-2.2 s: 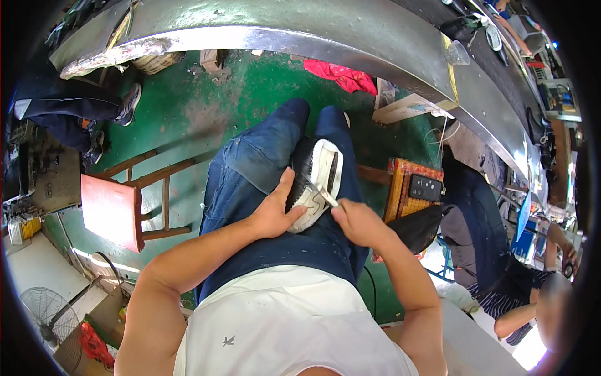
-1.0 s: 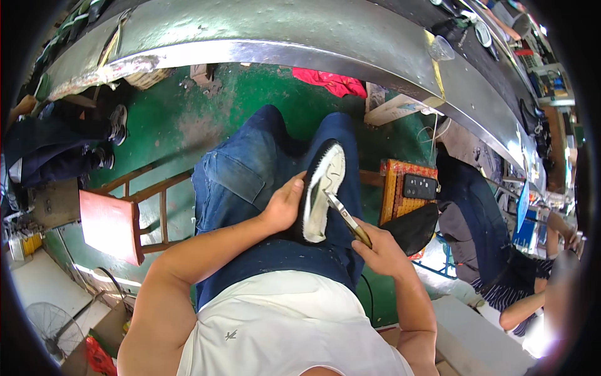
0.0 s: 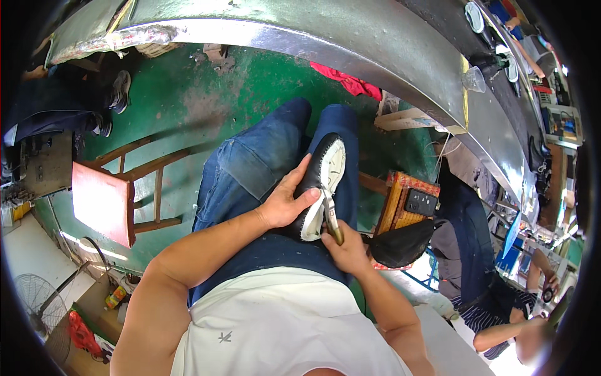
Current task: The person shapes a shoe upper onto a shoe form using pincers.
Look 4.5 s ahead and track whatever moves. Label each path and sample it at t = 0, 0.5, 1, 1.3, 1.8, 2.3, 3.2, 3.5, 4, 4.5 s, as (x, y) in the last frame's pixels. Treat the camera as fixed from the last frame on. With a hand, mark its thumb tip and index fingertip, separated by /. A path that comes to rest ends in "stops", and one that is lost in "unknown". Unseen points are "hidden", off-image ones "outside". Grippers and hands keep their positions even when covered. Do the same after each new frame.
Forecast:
metal lasting pincers: (332, 214) (342, 197) (363, 176) (353, 177) (343, 205) (350, 214) (354, 206) (397, 154) (422, 14) (412, 13)
black shoe on green last: (321, 186) (321, 187) (329, 190) (326, 191) (326, 193) (324, 188) (340, 18) outside outside outside
left hand: (318, 193)/(307, 158) (317, 196)/(316, 158) (323, 195)/(338, 174) (323, 199)/(325, 163) (322, 216)/(307, 167) (328, 199)/(315, 160) outside/(353, 15) (306, 9)/outside outside outside
right hand: (326, 237)/(328, 227) (337, 220)/(333, 218) (364, 194)/(353, 201) (361, 189)/(358, 202) (345, 222)/(350, 219) (350, 231)/(341, 230) (347, 221)/(344, 223) (392, 175)/(400, 163) (428, 33)/(437, 29) (422, 34)/(433, 22)

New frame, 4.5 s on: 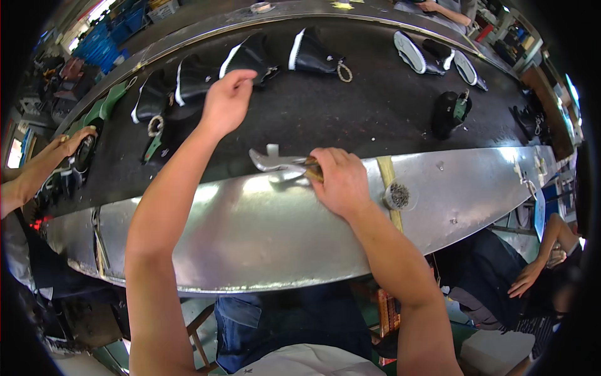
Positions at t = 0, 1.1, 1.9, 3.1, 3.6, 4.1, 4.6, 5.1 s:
metal lasting pincers: (286, 164) (351, 132) (313, 343) (298, 356) (294, 336) (300, 346) (300, 333) (313, 358)
black shoe on green last: (249, 56) (220, 127) (275, 329) (277, 337) (281, 334) (287, 337) (291, 333) (299, 327)
left hand: (242, 82)/(245, 73) (158, 140)/(174, 139) (230, 342)/(216, 318) (263, 343)/(260, 324) (267, 331)/(270, 318) (275, 336)/(278, 318) (284, 329)/(287, 312) (283, 352)/(279, 324)
right hand: (311, 177)/(312, 156) (329, 160)/(326, 156) outside/(300, 351) (298, 372)/(299, 363) (294, 349)/(297, 346) (305, 361)/(311, 354) (305, 351)/(309, 347) (325, 371)/(324, 359)

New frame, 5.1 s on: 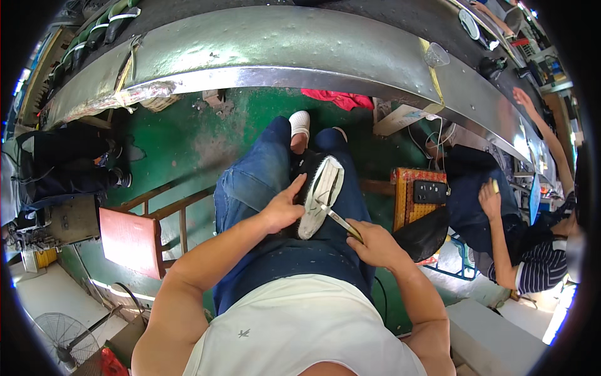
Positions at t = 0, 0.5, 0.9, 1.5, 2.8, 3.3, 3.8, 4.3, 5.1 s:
metal lasting pincers: (339, 219) (329, 209) (332, 209) (328, 216) (336, 180) (348, 194) (376, 211) (357, 220) (360, 212)
black shoe on green last: (318, 195) (316, 195) (320, 193) (318, 197) (320, 197) (321, 192) (320, 192) (333, 198) (336, 199)
left hand: (304, 209)/(304, 177) (311, 218)/(296, 181) (314, 220)/(293, 183) (289, 184)/(300, 182) (312, 209)/(312, 180) (312, 224)/(299, 182) (352, 154)/(333, 133) (314, 179)/(320, 177) (319, 196)/(318, 181)
right hand: (350, 240)/(349, 224) (351, 221)/(347, 207) (350, 226)/(346, 204) (339, 231)/(342, 222) (343, 196)/(351, 203) (354, 212)/(351, 218) (370, 227)/(366, 225) (365, 240)/(363, 236) (377, 229)/(372, 211)

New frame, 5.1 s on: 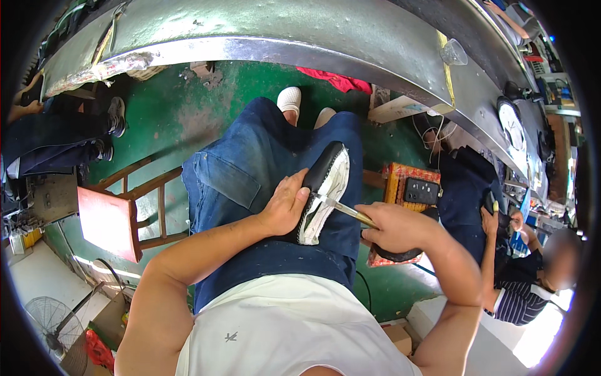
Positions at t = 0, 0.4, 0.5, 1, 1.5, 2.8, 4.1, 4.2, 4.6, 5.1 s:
metal lasting pincers: (347, 211) (341, 203) (342, 204) (353, 209) (339, 191) (334, 191) (354, 212) (351, 208) (352, 193) (398, 43)
black shoe on green last: (322, 193) (316, 187) (317, 183) (325, 189) (315, 183) (322, 186) (346, 102) (330, 66) (331, 47) outside
left hand: (303, 189)/(305, 170) (304, 195)/(301, 167) (309, 204)/(302, 163) (324, 206)/(315, 157) (312, 191)/(315, 156) (316, 197)/(297, 157) (275, 42)/(342, 60) (278, 42)/(339, 61) (289, 26)/(338, 43) (327, 16)/outside
right hand: (364, 232)/(360, 210) (363, 213)/(362, 200) (360, 207)/(355, 194) (363, 223)/(361, 198) (333, 209)/(329, 213) (341, 206)/(347, 204) (355, 220)/(342, 225) (356, 216)/(343, 221) (355, 207)/(349, 213) (404, 64)/(418, 58)

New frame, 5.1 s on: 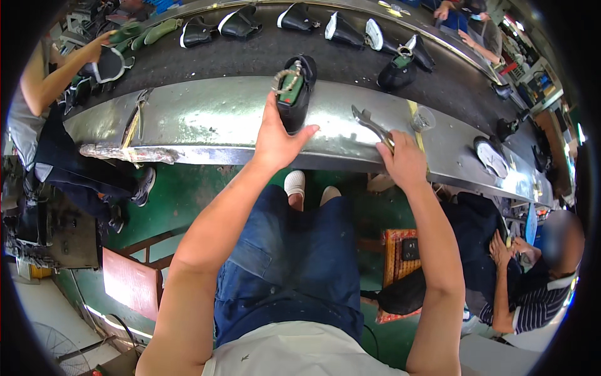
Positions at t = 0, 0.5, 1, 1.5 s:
metal lasting pincers: (375, 129) (371, 127) (375, 134) (378, 145)
black shoe on green last: (294, 92) (347, 62) (352, 59) (352, 59)
black shoe with white lining: (239, 23) (239, 23) (239, 23) (254, 29)
left hand: (313, 123)/(282, 95) (343, 65)/(336, 56) (259, 40)/(251, 37) (244, 20)/(229, 26)

